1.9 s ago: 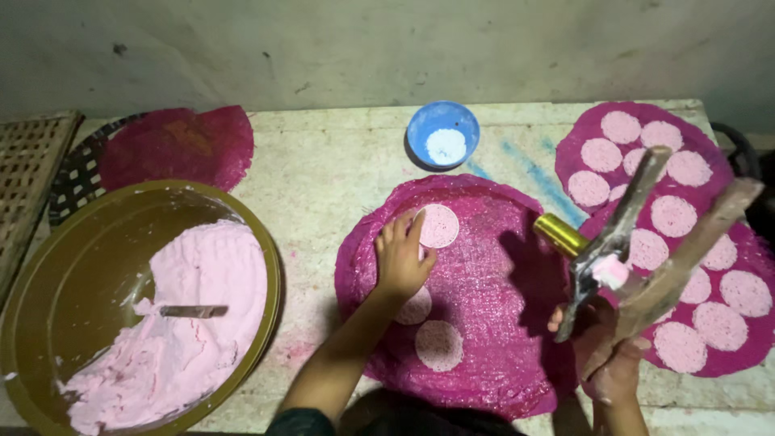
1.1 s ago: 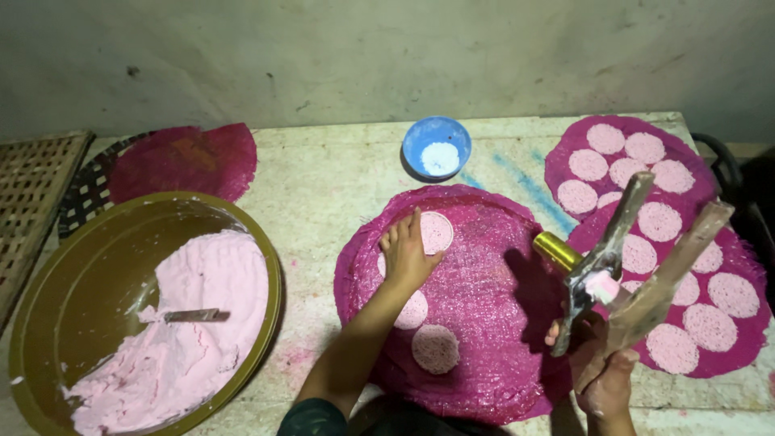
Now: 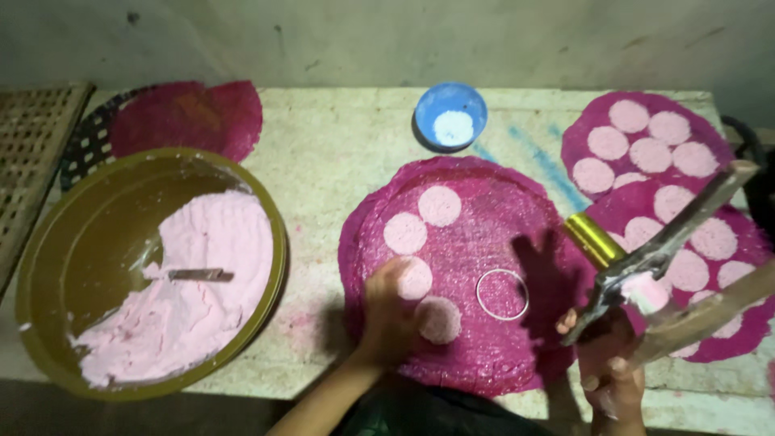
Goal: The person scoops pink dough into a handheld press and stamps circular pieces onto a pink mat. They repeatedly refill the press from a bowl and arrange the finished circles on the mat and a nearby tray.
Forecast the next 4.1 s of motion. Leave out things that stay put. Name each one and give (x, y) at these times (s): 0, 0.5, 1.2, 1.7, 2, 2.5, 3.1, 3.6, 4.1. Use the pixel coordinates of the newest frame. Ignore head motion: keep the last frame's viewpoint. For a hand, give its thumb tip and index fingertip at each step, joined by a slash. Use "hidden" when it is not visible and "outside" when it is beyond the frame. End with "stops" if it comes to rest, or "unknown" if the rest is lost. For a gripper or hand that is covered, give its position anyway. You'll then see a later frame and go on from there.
wooden dough press with brass nozzle: (648, 285) (665, 285) (659, 280) (597, 271) (469, 288) (446, 243) (453, 238) (439, 245) (445, 236)
thin white ring mold: (501, 294) (501, 294) (470, 281) (455, 272) (449, 270) (436, 266) stops
left hand: (435, 319)/(413, 269) (453, 354)/(450, 328) (458, 294)/(458, 289) (439, 279)/(436, 259) (366, 256)/(416, 219) (358, 216)/(369, 209) (370, 206)/(384, 206) (362, 215)/(377, 210) (367, 206)/(381, 201)
right hand: (615, 363)/(598, 303) (656, 359)/(612, 300) (673, 358)/(619, 296) (609, 347)/(573, 310) (534, 295)/(510, 318) (482, 240)/(506, 268) (484, 240)/(506, 262) (477, 247)/(499, 277) (477, 240)/(497, 264)

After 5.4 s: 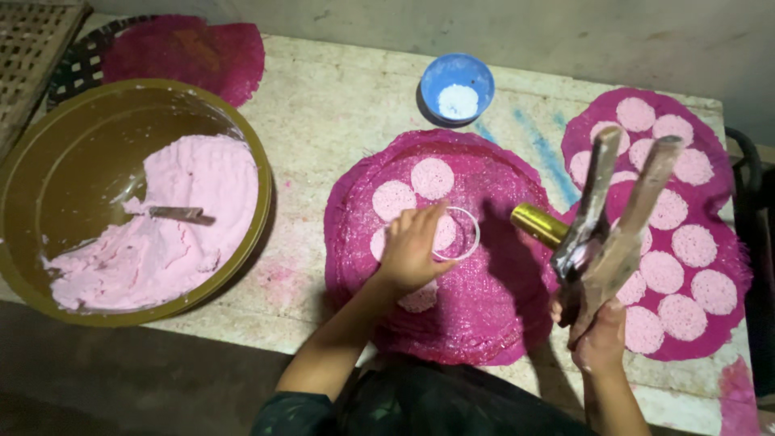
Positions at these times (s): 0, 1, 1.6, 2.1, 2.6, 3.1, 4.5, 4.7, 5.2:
wooden dough press with brass nozzle: (593, 248) (608, 272) (604, 287) (550, 274) (480, 272) (479, 276) outside outside (236, 347)
thin white ring mold: (453, 234) (470, 271) (462, 282) (454, 281) stops
left hand: (453, 268)/(440, 203) (442, 225)/(449, 205) (455, 309)/(452, 306) (459, 307)/(460, 270) (391, 220)/(406, 233) (400, 232)/(408, 247) (481, 421)/(478, 373) (430, 409)/(427, 370) (189, 309)/(188, 298)
right hand: (621, 307)/(565, 284) (638, 329)/(576, 308) (636, 344)/(578, 313) (596, 312)/(552, 336) (522, 273)/(535, 311) (517, 276)/(537, 301) outside outside (291, 243)/(274, 252)

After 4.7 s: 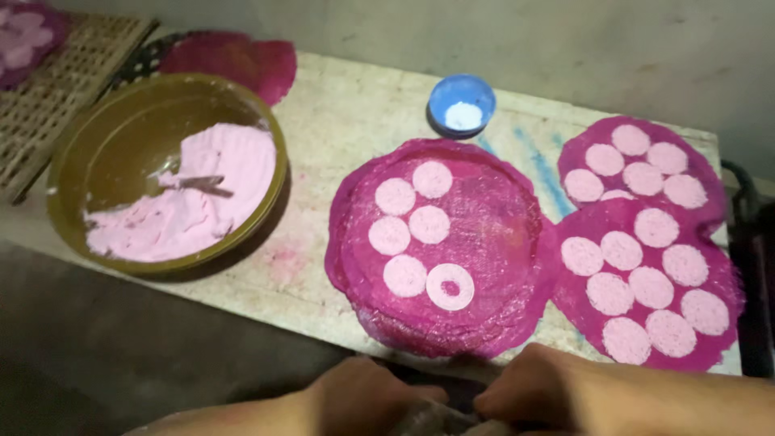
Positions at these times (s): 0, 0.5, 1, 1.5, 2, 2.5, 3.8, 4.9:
wooden dough press with brass nozzle: (438, 421) (244, 285) (3, 196) (67, 196) (12, 182) (98, 192) (20, 153) (211, 243)
flat wooden spatula: (201, 182) (201, 182) (212, 191) (224, 201) (207, 193) (195, 158) (171, 160) (153, 218)
left hand: (413, 364)/(415, 333) (206, 262)/(206, 254) (47, 210)/(47, 209) (93, 206)/(77, 198) (40, 190)/(7, 165) (126, 199)/(117, 177) (52, 156)/outside (255, 260)/(268, 244)
right hand: outside/(475, 407) (299, 179)/(284, 183) (140, 185)/(158, 176) (210, 195)/(182, 188) (191, 194)/(186, 188) (122, 182)/(112, 175) (160, 177)/(143, 160) (237, 250)/(202, 206)

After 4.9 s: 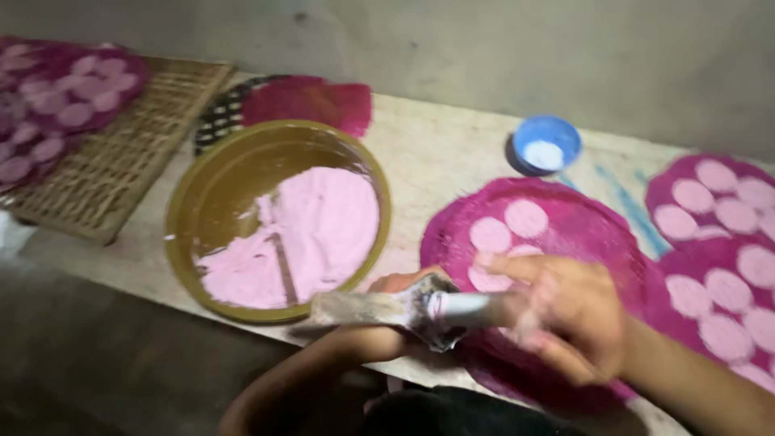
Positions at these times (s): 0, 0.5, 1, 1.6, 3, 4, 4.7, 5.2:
wooden dough press with brass nozzle: (436, 310) (607, 310) (644, 316) (622, 300) outside outside outside outside
thin white ring mold: (557, 319) (557, 319) (557, 319) (557, 319) (607, 286) (622, 276) (622, 276) (614, 276)
left hand: (452, 322)/(448, 303) (630, 352)/(631, 310) (557, 222)/(572, 237) (551, 208)/(569, 226) (609, 315)/(626, 264) (583, 309)/(606, 313) (574, 319)/(605, 314) (592, 298)/(594, 292)
right hand: (529, 332)/(507, 289) (699, 362)/(621, 351) (693, 337)/(688, 390) (668, 329)/(654, 354) outside outside/(774, 387) outside/(762, 390) outside/(751, 375)

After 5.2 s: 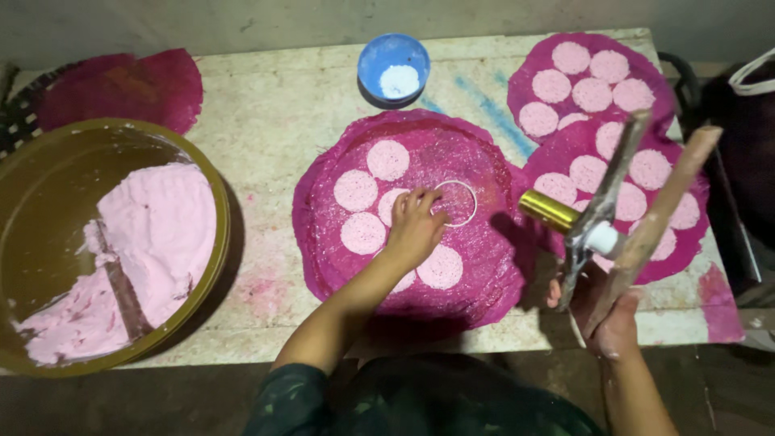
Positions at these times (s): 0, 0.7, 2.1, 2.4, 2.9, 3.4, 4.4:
wooden dough press with brass nozzle: (603, 236) (452, 194) (447, 186) (446, 187) (486, 165) (601, 216) (606, 211)
thin white ring mold: (453, 203) (439, 215) (439, 215) (439, 215) (439, 215) (447, 211) (445, 162)
left hand: (441, 230)/(444, 223) (356, 141)/(376, 150) (367, 145)/(379, 154) (359, 146)/(375, 154) (430, 202)/(431, 207) (455, 237)/(428, 178) (458, 191)/(433, 122)
right hand: (644, 299)/(570, 257) (493, 196)/(513, 240) (479, 190)/(499, 212) (477, 193)/(496, 210) (532, 201)/(514, 225) (625, 259)/(574, 259) (624, 262)/(575, 261)

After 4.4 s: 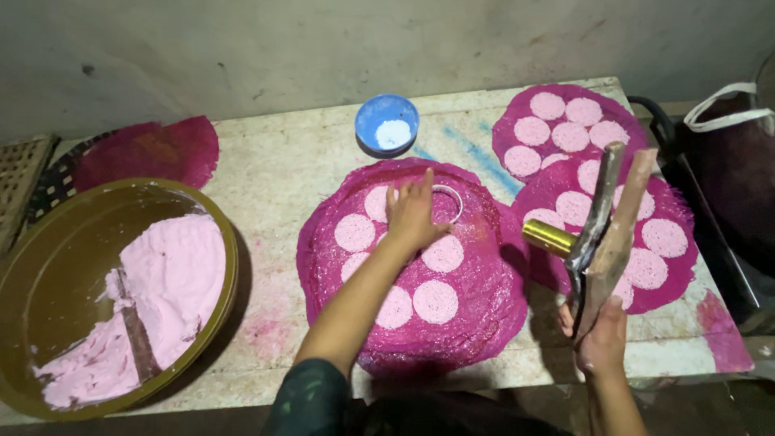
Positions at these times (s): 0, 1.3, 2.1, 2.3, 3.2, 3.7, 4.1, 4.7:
wooden dough press with brass nozzle: (596, 248) (11, 394) outside outside outside outside outside (28, 332)
thin white ring mold: (441, 205) (404, 219) stops
flat wooden spatula: (137, 337) (137, 337) (126, 252) (108, 275) (117, 312) (45, 338) (93, 309) (135, 261)
left hand: (455, 232)/(428, 168) outside/(73, 395) outside outside (2, 320)/outside outside outside (39, 326)/(25, 301)
right hand: (618, 297)/(572, 298) (107, 260)/(70, 257) (117, 260)/(121, 261) (87, 266)/(85, 272) (102, 321)/(110, 339) (48, 350)/outside (91, 319)/(63, 310) (67, 310)/(49, 298)

